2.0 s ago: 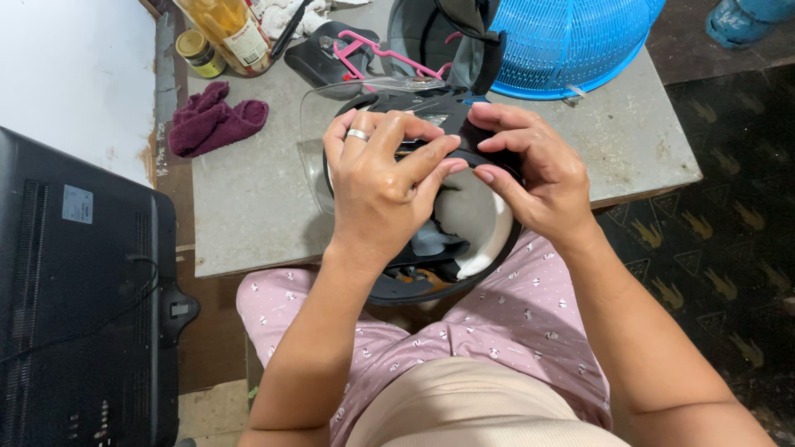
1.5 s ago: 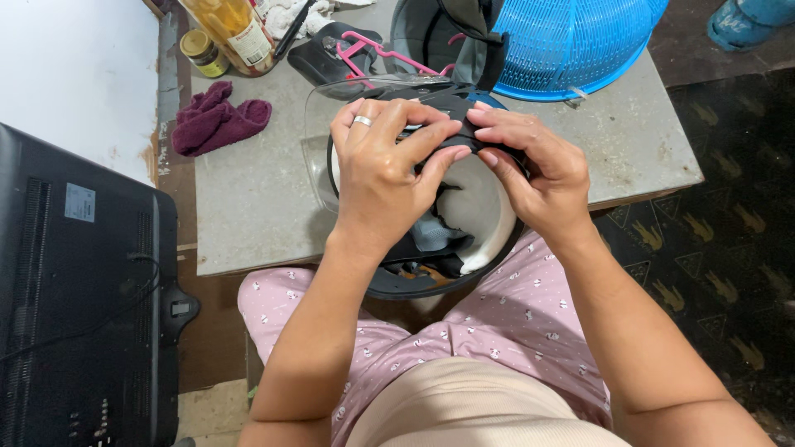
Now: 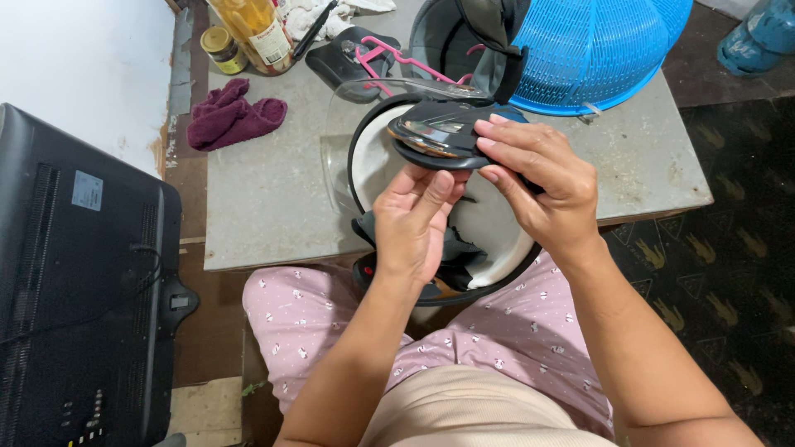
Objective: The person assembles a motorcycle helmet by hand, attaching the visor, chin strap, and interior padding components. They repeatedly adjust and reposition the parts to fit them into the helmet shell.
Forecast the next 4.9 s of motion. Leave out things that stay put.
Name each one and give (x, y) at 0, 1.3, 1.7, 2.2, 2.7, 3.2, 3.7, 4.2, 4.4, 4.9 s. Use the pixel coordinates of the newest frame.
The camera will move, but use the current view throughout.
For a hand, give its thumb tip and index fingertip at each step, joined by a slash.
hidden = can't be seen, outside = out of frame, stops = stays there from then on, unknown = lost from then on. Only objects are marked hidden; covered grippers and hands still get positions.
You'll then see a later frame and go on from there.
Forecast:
black motorcycle helmet with clear visor: (445, 196) (443, 194) (444, 195) (446, 197) (446, 197) (445, 191) (456, 195) (459, 193) stops
left hand: (444, 177)/(444, 159) (443, 167)/(433, 141) (436, 173)/(428, 147) (462, 171)/(454, 144) (455, 167)/(459, 148) (454, 146)/(451, 111) (454, 140)/(460, 118) (439, 141)/(451, 120) (450, 139)/(454, 118) (459, 140)/(465, 120)
right hand: (480, 168)/(483, 144) (476, 166)/(483, 149) (475, 170)/(476, 154) (476, 163)/(479, 149) (476, 161)/(482, 143) (480, 141)/(489, 121) (506, 143)/(515, 125) (502, 144)/(510, 128) stops

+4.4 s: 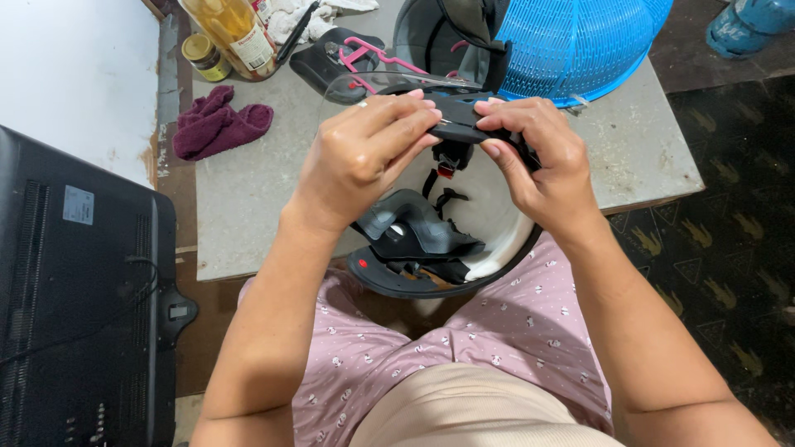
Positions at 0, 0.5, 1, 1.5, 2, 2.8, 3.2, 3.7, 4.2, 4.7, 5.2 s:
black motorcycle helmet with clear visor: (443, 192) (448, 194) (448, 193) (449, 195) (451, 195) (455, 201) (453, 201) (453, 201) (461, 200) stops
left hand: (432, 138)/(434, 117) (441, 139)/(445, 118) (460, 146)/(453, 120) (451, 149)/(449, 126) (462, 145)/(458, 123) (447, 159)/(452, 131) (445, 158)/(447, 131) (452, 161)/(458, 134) (454, 150)/(452, 114) (460, 142)/(466, 108) (448, 131)/(447, 108)
right hand: (484, 140)/(489, 123) (487, 140)/(491, 119) (480, 146)/(498, 128) (481, 143)/(484, 116) (483, 137)/(488, 116) (487, 141)/(484, 120) (478, 147)/(481, 127) (483, 142)/(493, 123) (491, 135)/(508, 116) (498, 132)/(493, 107) (486, 119)/(480, 103)

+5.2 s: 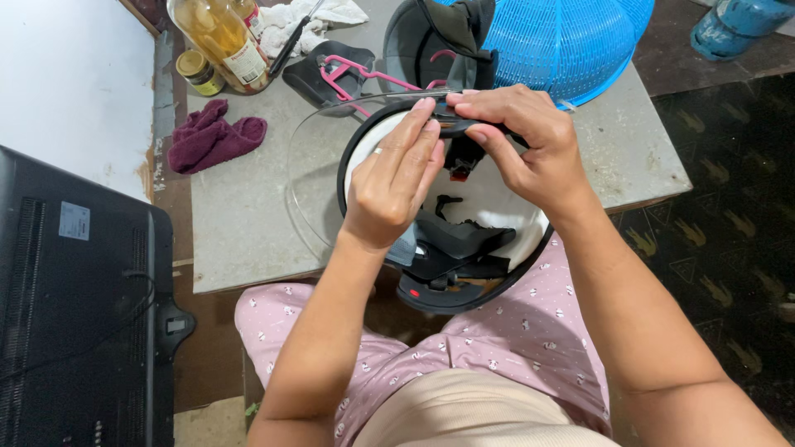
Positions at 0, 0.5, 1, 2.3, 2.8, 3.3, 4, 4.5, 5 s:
black motorcycle helmet with clear visor: (447, 202) (444, 203) (452, 203) (466, 193) (471, 209) (477, 207) (478, 197) stops
small pink plastic hanger: (370, 82) (370, 82) (370, 82) (339, 104) (337, 154) stops
left hand: (434, 139)/(432, 117) (424, 139)/(422, 130) (428, 143)/(424, 132) (384, 128)/(388, 115) (464, 136)/(449, 93) (461, 111)/(456, 100) (451, 107)/(457, 81) (458, 107)/(458, 82) (467, 104)/(468, 86)
right hand: (471, 127)/(464, 111) (465, 124)/(458, 110) (460, 129)/(459, 110) (508, 97)/(498, 93) (496, 109)/(488, 99) (508, 100)/(498, 91) (503, 89)/(493, 81) (501, 93)/(495, 82) (507, 90)/(488, 79)

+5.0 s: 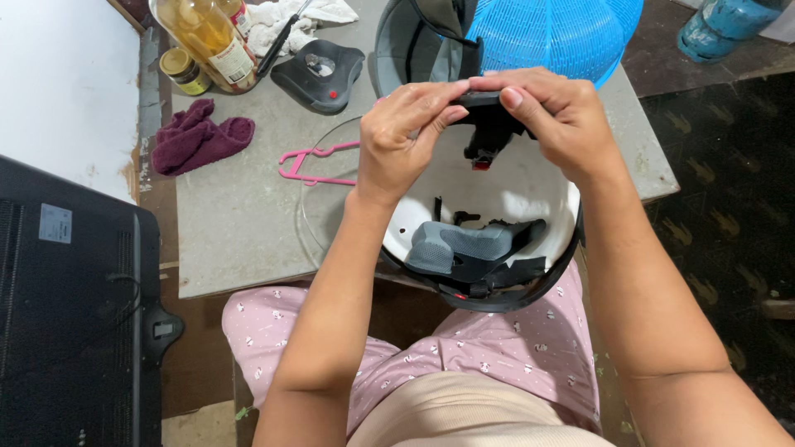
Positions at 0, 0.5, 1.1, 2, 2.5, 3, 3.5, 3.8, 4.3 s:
black motorcycle helmet with clear visor: (475, 201) (470, 210) (461, 211) (461, 177) (461, 177) (461, 171) (453, 177) (446, 182) (437, 184)
left hand: (461, 106)/(463, 88) (457, 124)/(470, 91) (426, 117)/(443, 93) (425, 77)/(432, 64) (427, 81)/(435, 66) (430, 91)/(433, 77) (440, 78)/(433, 49) (433, 84)/(433, 69) (421, 95)/(420, 79)
right hand: (502, 92)/(483, 81) (508, 117)/(495, 88) (496, 116)/(491, 99) (488, 64)/(485, 51) (495, 64)/(490, 55) (506, 44)/(491, 34) (529, 83)/(506, 100) (519, 124)/(508, 96) (497, 139)/(509, 112)

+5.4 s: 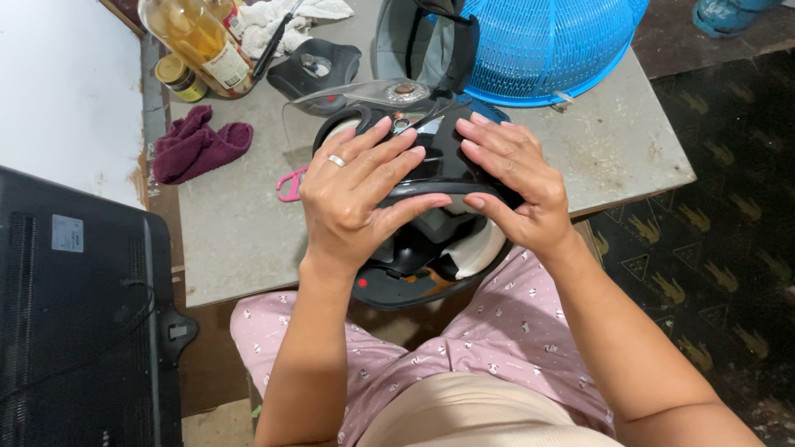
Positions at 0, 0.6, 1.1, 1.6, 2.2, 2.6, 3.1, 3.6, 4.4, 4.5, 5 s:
black motorcycle helmet with clear visor: (416, 199) (417, 196) (420, 192) (428, 184) (429, 176) (439, 169) (444, 164) (440, 194) (440, 165) (443, 166) (445, 159)
left hand: (443, 194)/(415, 150) (451, 188)/(416, 153) (457, 158)/(414, 132) (486, 117)/(432, 105) (466, 100)/(460, 83) (436, 84)/(431, 44) (393, 79)/(402, 51) (395, 109)/(390, 91) (401, 111)/(400, 84) (399, 112)/(403, 84) (396, 91)/(390, 69)
right hand: (464, 200)/(467, 144) (500, 180)/(478, 149) (484, 174)/(480, 122) (493, 123)/(488, 86) (484, 101)/(478, 72) (491, 86)/(484, 61) (487, 81)/(480, 49) (482, 105)/(473, 81) (487, 83)/(489, 44) (491, 83)/(492, 47) (497, 53)/(479, 46)

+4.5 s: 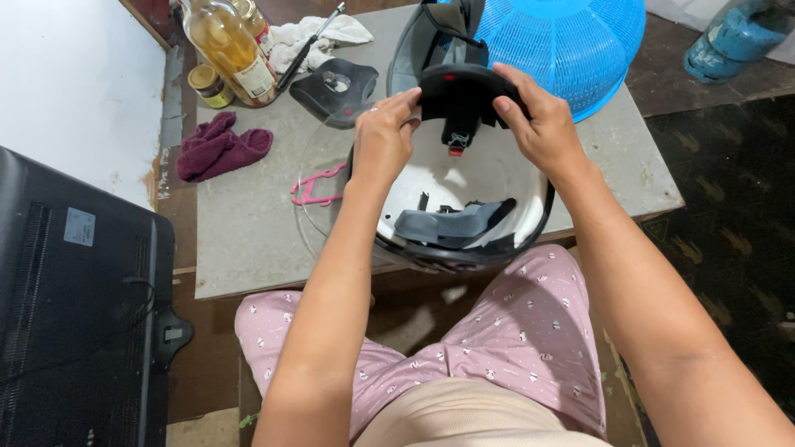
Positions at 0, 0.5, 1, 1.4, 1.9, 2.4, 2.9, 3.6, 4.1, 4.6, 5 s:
black motorcycle helmet with clear visor: (450, 174) (452, 169) (443, 168) (434, 176) (438, 170) (430, 180) (429, 185) (432, 175) (447, 173) (446, 178) (442, 180)
grey helmet cheek pad: (335, 91) (335, 91) (335, 91) (335, 91) (319, 78) (256, 19) (223, 116) (468, 122) (484, 99) (505, 65) (482, 70)
left hand: (411, 122)/(417, 96) (410, 103)/(405, 81) (391, 102)/(393, 80) (332, 118)/(329, 110) (338, 126)/(350, 89) (293, 68)/(275, 44) (243, 77)/(309, 83) (381, 100)/(360, 59) (405, 89)/(403, 80) (409, 94)/(386, 101) (400, 128)/(389, 93)
right hand: (499, 100)/(502, 67) (506, 74)/(489, 66) (498, 71)/(483, 61) (470, 84)/(462, 68) (475, 76)/(469, 59) (461, 87)/(457, 52) (462, 92)/(459, 60) (511, 116)/(529, 84) (524, 96)/(525, 75) (541, 89)/(550, 67) (516, 104)/(534, 62)

